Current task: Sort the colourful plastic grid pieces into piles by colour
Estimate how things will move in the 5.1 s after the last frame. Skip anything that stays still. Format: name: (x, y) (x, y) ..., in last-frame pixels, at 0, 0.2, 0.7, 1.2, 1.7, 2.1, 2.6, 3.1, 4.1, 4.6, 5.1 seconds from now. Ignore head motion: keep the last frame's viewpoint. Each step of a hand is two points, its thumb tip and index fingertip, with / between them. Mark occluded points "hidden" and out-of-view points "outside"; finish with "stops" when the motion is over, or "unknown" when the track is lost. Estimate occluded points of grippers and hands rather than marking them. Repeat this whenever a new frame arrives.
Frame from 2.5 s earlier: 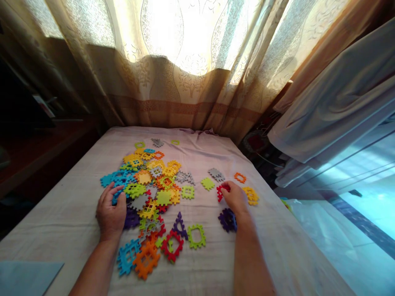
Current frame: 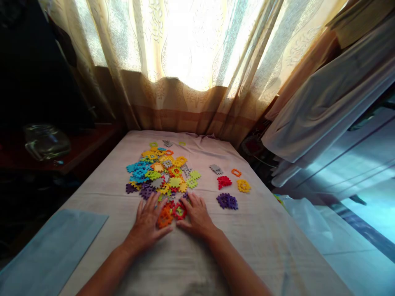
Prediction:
red square frame piece: (179, 211) (173, 201) (173, 201) (229, 175) (225, 181) (225, 181) (225, 181) hidden hidden hidden hidden
red square frame piece: hidden hidden hidden (167, 200) (167, 200) (167, 200) (169, 200) (211, 180) (216, 181) stops
orange square grid piece: (164, 217) (162, 205) (157, 205) stops
left hand: (166, 220)/(165, 200) (165, 211)/(163, 195) (157, 211)/(153, 197) (157, 212)/(155, 197) (157, 210)/(157, 197) (149, 206)/(151, 197) stops
right hand: (177, 224)/(181, 199) (173, 210)/(176, 194) (178, 203)/(175, 199) (231, 177)/(229, 174) (209, 187)/(205, 184) (174, 198)/(172, 199) (174, 195)/(174, 194) (214, 179)/(213, 179) (174, 186)/(173, 180) (183, 189)/(183, 182) (179, 186)/(180, 181)

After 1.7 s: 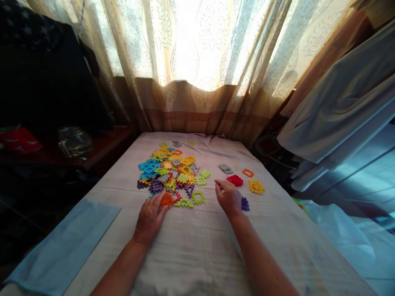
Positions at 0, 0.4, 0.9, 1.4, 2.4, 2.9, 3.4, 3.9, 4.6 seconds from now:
red square frame piece: (175, 197) (175, 197) (177, 196) (219, 179) (225, 180) stops
red square grid piece: hidden hidden hidden hidden (180, 179) (182, 181) (184, 179) (232, 179) (232, 180)
left hand: (164, 205)/(165, 192) (157, 201)/(160, 192) stops
right hand: (217, 185)/(213, 182) (181, 195)/(180, 196) (182, 192)/(182, 191) (223, 178)/(221, 178) (182, 183)/(181, 177) (190, 186)/(191, 179) (186, 183)/(188, 178) (230, 180)/(234, 178) (199, 180)/(197, 176)

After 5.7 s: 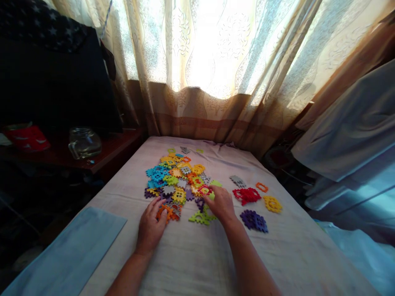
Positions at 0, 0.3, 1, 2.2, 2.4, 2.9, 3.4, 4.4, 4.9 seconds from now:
red open frame piece: (205, 191) (240, 189) (241, 192) hidden hidden hidden hidden hidden hidden
small red toothed piece: hidden hidden hidden hidden hidden hidden (183, 186) (183, 185) (219, 180)
left hand: (163, 209)/(165, 200) (164, 208)/(165, 201) (164, 209)/(165, 201) (160, 205)/(157, 194) (162, 206)/(158, 195) (162, 207)/(159, 195) stops
right hand: (206, 194)/(207, 188) (240, 193)/(245, 189) (239, 190)/(239, 185) (190, 183)/(185, 179) (189, 171)/(191, 167) (178, 187)/(176, 179) (194, 195)/(188, 191) (183, 189)/(184, 187) (225, 186)/(226, 187)

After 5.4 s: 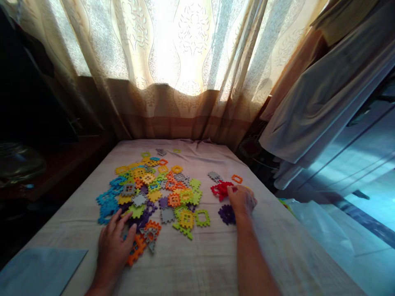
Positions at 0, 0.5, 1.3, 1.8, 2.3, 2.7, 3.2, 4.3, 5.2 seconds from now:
purple square grid piece: hidden hidden (142, 219) (165, 207) (231, 212) (231, 213) (230, 215) (230, 215) hidden
purple solid square piece: hidden hidden hidden hidden (167, 203) (167, 203) (164, 207) (161, 210) (230, 208)
left hand: (132, 224)/(132, 213) (130, 223)/(130, 211) (120, 223)/(124, 213) (124, 221)/(126, 211) (127, 221)/(129, 212) (126, 223)/(129, 214) (128, 226)/(130, 215) (152, 236)/(151, 218) (141, 225)/(140, 212)
right hand: (230, 187)/(231, 189) (193, 193)/(191, 192) (140, 227)/(148, 217) (169, 216)/(173, 207) (236, 215)/(241, 210) (208, 216)/(205, 212) (168, 211)/(163, 205) (161, 215)/(165, 207) (232, 199)/(229, 201)

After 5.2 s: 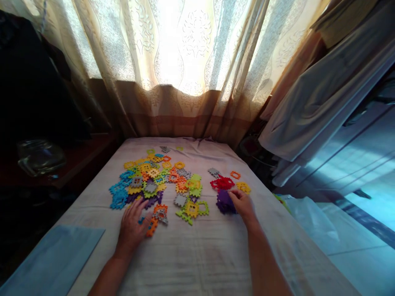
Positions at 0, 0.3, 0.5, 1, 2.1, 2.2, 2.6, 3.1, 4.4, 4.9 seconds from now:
purple solid square piece: (225, 197) (231, 205) (228, 203) stops
purple triangular piece: hidden (194, 200) (194, 200) (194, 200) (189, 198) (190, 198) (190, 197) (191, 196) (220, 204) (217, 204)
left hand: (148, 212)/(147, 201) (121, 182)/(118, 178) (121, 179)/(120, 176) (129, 165)/(129, 164) (133, 188)/(134, 184) (134, 192)/(134, 187) (130, 193)/(133, 188) unknown
right hand: (228, 192)/(226, 194) (235, 196)/(234, 195) (234, 196)/(232, 192) (225, 197)/(224, 192) (193, 201)/(185, 198) (195, 198)/(187, 196) (193, 198)/(190, 196) (195, 198)/(192, 195) (224, 199)/(227, 206) (171, 207)/(168, 208)

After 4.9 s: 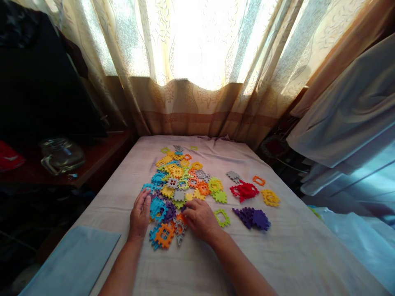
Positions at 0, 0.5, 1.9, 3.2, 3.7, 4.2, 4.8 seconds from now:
purple square frame piece: hidden hidden hidden (186, 207) (258, 206) (255, 216) hidden
left hand: (148, 197)/(151, 191) (149, 197)/(151, 191) (145, 197)/(151, 191) (157, 202)/(160, 196) (157, 201)/(160, 196) (158, 202)/(160, 197) (160, 227)/(163, 217)
right hand: (188, 214)/(184, 214) (180, 214)/(184, 202) (228, 203)/(225, 203) (187, 212)/(187, 206) (262, 199)/(256, 199) (267, 207)/(262, 206) (239, 214)/(233, 210)

